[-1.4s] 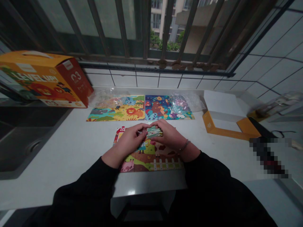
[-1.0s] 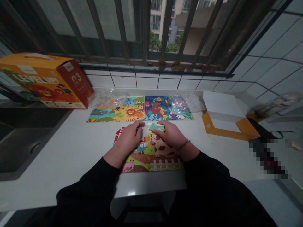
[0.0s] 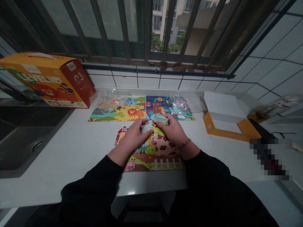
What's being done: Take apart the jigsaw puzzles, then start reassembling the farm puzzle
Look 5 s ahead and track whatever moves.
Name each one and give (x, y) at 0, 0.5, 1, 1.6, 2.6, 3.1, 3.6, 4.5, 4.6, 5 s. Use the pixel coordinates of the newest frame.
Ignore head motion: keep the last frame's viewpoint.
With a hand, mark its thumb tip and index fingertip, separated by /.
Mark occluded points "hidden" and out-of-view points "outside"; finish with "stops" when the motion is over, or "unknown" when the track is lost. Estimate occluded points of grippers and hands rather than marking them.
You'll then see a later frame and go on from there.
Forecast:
stack of puzzle pieces: (160, 119) (163, 119) (163, 119) (162, 122) (161, 122) (173, 121) (171, 121) (168, 123) (168, 123) (170, 121)
farm jigsaw puzzle: (149, 151) (150, 152) (150, 154) (148, 152) (148, 152) (144, 154) (142, 154) stops
left hand: (153, 131)/(150, 123) (157, 136)/(149, 138) (157, 133)/(149, 138) (154, 130)/(150, 134) (152, 130)/(154, 127) (153, 149)/(151, 138) (150, 144)/(150, 136) (153, 143)/(152, 139) (153, 142)/(152, 139) (153, 136)/(150, 135)
right hand: (156, 122)/(159, 119) (159, 122)/(162, 117) (158, 123)/(161, 118) (157, 127)/(161, 122) (158, 126)/(159, 120) (169, 119)/(172, 116) unknown

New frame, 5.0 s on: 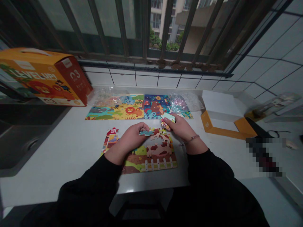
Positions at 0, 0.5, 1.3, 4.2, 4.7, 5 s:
stack of puzzle pieces: (168, 120) (160, 124) (152, 130) (159, 119) (152, 128) (151, 129)
left hand: (151, 135)/(148, 133) (149, 125)/(147, 131) (156, 143)/(153, 142) (147, 127)/(146, 122) (145, 129)/(150, 124) unknown
right hand: (163, 119)/(165, 116) (156, 123)/(156, 121) (149, 132)/(148, 123) (153, 124)/(155, 117) (148, 137)/(148, 123) (146, 137)/(145, 125)

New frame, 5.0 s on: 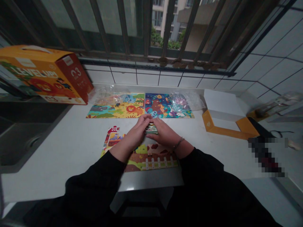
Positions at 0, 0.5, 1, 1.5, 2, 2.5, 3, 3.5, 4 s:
stack of puzzle pieces: (152, 127) (172, 119) (173, 128) (163, 126) (155, 124) (134, 128) (134, 127) (144, 120) (149, 117)
red barn puzzle piece: (113, 130) (113, 130) (113, 130) (113, 130) (111, 131) (114, 126) (112, 125) (108, 119) (109, 117)
right hand: (147, 136)/(145, 124) (167, 120)/(171, 118) (167, 133)/(168, 132) (159, 133)/(158, 124) (146, 128)/(149, 119) (126, 129)/(131, 123) (126, 127)/(131, 122) (141, 114)/(142, 111) (146, 111)/(149, 110)

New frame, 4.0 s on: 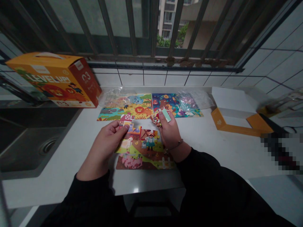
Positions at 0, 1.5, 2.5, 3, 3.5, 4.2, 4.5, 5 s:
stack of puzzle pieces: (161, 117) (155, 121) (147, 128) (150, 124) (151, 123) (149, 126) (145, 129) (142, 133)
red barn puzzle piece: (126, 119) (138, 127) (128, 121) (138, 128) hidden hidden hidden hidden
left hand: (132, 126)/(129, 127) (140, 134)/(134, 132) (133, 126)/(128, 125) (139, 131)/(137, 133) (134, 128)/(133, 125) (136, 130)/(134, 126) (135, 130)/(134, 129) (138, 132)/(139, 129)
right hand: (159, 112)/(160, 110) (151, 117)/(155, 114) (141, 127)/(144, 122) (144, 122)/(148, 116) (147, 119)/(148, 116) (142, 124)/(145, 120) (137, 135)/(141, 123) (137, 143)/(138, 129)

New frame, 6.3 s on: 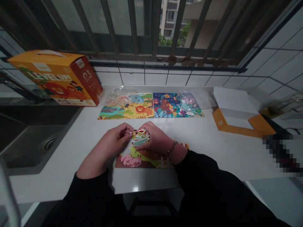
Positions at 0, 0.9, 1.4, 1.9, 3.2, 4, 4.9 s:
stack of puzzle pieces: (141, 137) (152, 124) (144, 129) (145, 132) (163, 115) (164, 129) (164, 129)
farm jigsaw puzzle: (150, 156) (150, 156) (150, 156) (150, 156) (152, 156) (143, 141) (140, 134)
pink pig puzzle piece: (130, 161) (130, 161) (130, 161) (130, 161) (121, 161) (120, 150) (116, 135)
left hand: (134, 136)/(133, 135) (142, 136)/(144, 133) (135, 132)/(135, 131) (141, 128)/(139, 129) (156, 173)/(163, 150) (115, 155)/(107, 159) (124, 133)/(117, 128)
right hand: (137, 151)/(139, 133) (146, 126)/(154, 122) (138, 139)/(143, 127) (139, 143)/(142, 127) (153, 120)/(162, 110) (158, 139)/(158, 129) (159, 138)/(159, 128)

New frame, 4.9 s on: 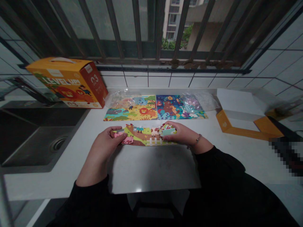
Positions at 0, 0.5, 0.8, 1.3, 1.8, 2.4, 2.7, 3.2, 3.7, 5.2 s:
stack of puzzle pieces: (168, 131) (170, 124) (172, 122) (160, 131) (157, 130) (157, 127) (157, 126) (157, 127) (156, 128) (153, 132)
farm jigsaw puzzle: (144, 136) (148, 133) (155, 143) stops
pink pig puzzle piece: (121, 136) (125, 134) (126, 135) (141, 135) (145, 134) hidden hidden hidden hidden hidden
teal and green puzzle piece: hidden hidden hidden hidden hidden (140, 137) (136, 137) (134, 138) (140, 133) hidden
left hand: (128, 134)/(122, 129) (129, 130)/(123, 124) (131, 131)/(124, 126) (147, 132)/(141, 129) (144, 127)/(145, 128) (140, 130)/(139, 128) (140, 142)/(136, 134) (139, 138)/(139, 139) (142, 138)/(139, 134) (139, 152)/(136, 144)
right hand: (163, 139)/(162, 130) (165, 128)/(165, 120) (167, 125)/(168, 119) (154, 137)/(153, 129) (152, 136)/(152, 129) (153, 124)/(154, 120) (153, 123)/(156, 119) (154, 121)/(153, 120) (154, 125)/(153, 124) (146, 143)/(150, 127)

